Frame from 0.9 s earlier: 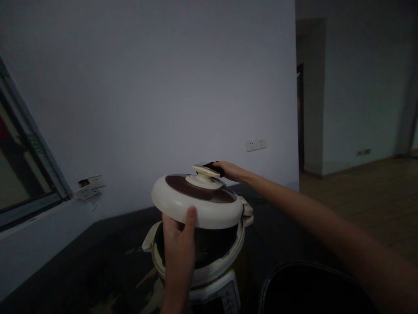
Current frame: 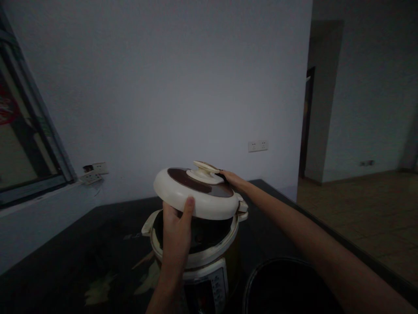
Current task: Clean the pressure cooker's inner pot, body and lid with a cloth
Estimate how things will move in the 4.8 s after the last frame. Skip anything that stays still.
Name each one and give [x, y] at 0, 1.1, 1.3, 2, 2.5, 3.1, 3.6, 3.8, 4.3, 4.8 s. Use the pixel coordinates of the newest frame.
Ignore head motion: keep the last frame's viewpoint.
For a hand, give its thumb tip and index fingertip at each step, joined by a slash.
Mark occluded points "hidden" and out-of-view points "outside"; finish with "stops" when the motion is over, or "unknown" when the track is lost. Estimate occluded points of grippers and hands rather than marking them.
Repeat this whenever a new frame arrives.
cream and brown cooker lid: [197, 189] [195, 190] [195, 191] [192, 191] [188, 192] [195, 191] [211, 170] [226, 162] [255, 157] [276, 158]
black and grey cloth: [222, 174] [231, 175] [212, 162] [190, 165] [183, 171] [169, 185] [214, 157] [238, 144] [281, 151] [305, 159]
left hand: [189, 195]/[179, 187] [188, 195]/[180, 189] [188, 195]/[180, 189] [188, 195]/[179, 188] [187, 196]/[180, 189] [193, 192]/[181, 182] [221, 172]/[210, 158] [240, 160]/[232, 151] [277, 151]/[266, 149] [303, 152]/[290, 153]
right hand: [218, 172]/[213, 177] [234, 170]/[223, 170] [215, 161]/[208, 163] [187, 174]/[184, 172] unknown

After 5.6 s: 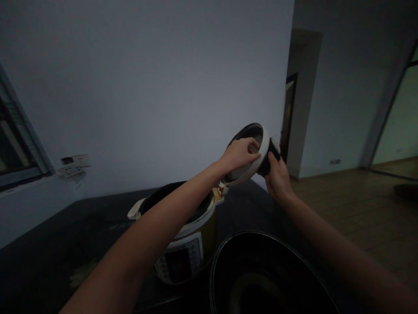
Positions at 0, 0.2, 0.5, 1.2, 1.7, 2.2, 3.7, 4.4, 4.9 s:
black and grey cloth: [271, 157] [272, 157] [272, 156] [274, 158] [277, 163] [281, 162] outside outside outside
left hand: [260, 156]/[259, 150] [258, 159]/[258, 154] [256, 163]/[256, 160] [257, 167]/[258, 163] [257, 171]/[259, 167] [259, 170]/[258, 170] outside outside/[149, 303] [202, 290]/[205, 283]
right hand: [269, 151]/[266, 146] [268, 153]/[266, 147] [265, 154]/[265, 148] [268, 159]/[268, 152] [271, 163]/[270, 157] [278, 164]/[278, 157] outside unknown

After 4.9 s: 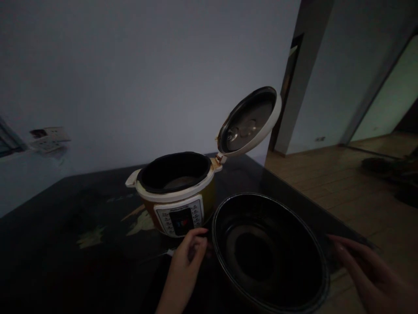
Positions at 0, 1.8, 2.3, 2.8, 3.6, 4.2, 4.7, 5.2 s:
dark inner pot: [265, 249] [226, 272] [145, 135] [162, 136] [170, 153] [174, 161] [176, 166] [179, 169]
left hand: [207, 237]/[208, 232] [119, 260]/[149, 192] [48, 102]/[80, 101] [118, 127]/[123, 120] [131, 144]/[138, 141] [136, 153]/[144, 150] [140, 163]/[147, 158] unknown

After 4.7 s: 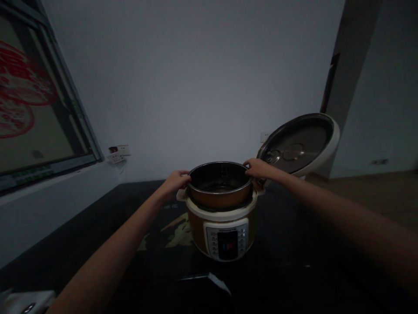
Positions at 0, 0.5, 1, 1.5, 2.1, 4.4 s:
cream and brown cooker lid: [298, 147] [298, 147] [298, 147] [298, 147] [298, 147] [260, 144]
right hand: [248, 173]/[243, 168] [248, 179]/[244, 175] [248, 182]/[244, 178] [248, 183]/[244, 179] [248, 183]/[246, 182] [267, 129]/[263, 128]

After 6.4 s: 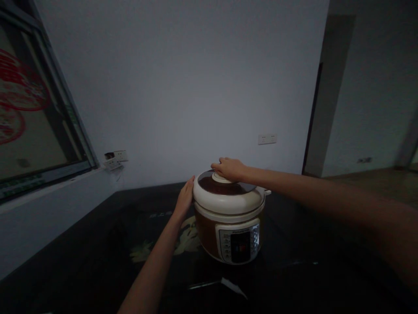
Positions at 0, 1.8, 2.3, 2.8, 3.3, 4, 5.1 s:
left hand: [193, 180]/[197, 177] [191, 183]/[196, 182] [194, 182]/[199, 181] [195, 182]/[199, 180] [195, 183]/[199, 181] [189, 183]/[190, 178] [187, 196]/[200, 192]
right hand: [215, 171]/[214, 169] [211, 172]/[218, 169] [212, 172]/[218, 170] [211, 172]/[217, 170] [212, 174]/[216, 171] [212, 177]/[212, 169] [272, 180]/[257, 183]

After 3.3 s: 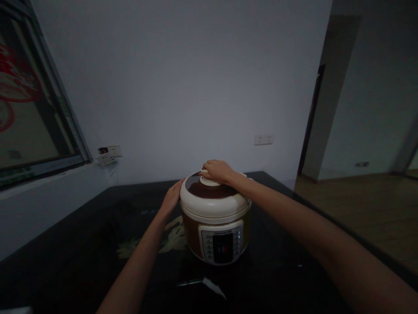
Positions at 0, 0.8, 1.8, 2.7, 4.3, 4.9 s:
gold and cream pressure cooker body: [217, 227] [217, 227] [216, 226] [218, 230] [260, 228] [260, 227]
cream and brown cooker lid: [215, 189] [215, 189] [214, 188] [216, 186] [257, 186] [258, 185]
left hand: [182, 182]/[188, 180] [177, 182]/[179, 177] [173, 195]/[188, 191] [181, 189]/[190, 186] [222, 191]/[225, 189] [219, 190]/[225, 187]
right hand: [200, 173]/[205, 170] [199, 177]/[201, 168] [260, 182]/[246, 184] [257, 182]/[248, 181] [299, 175]/[281, 175] [299, 176]/[282, 176]

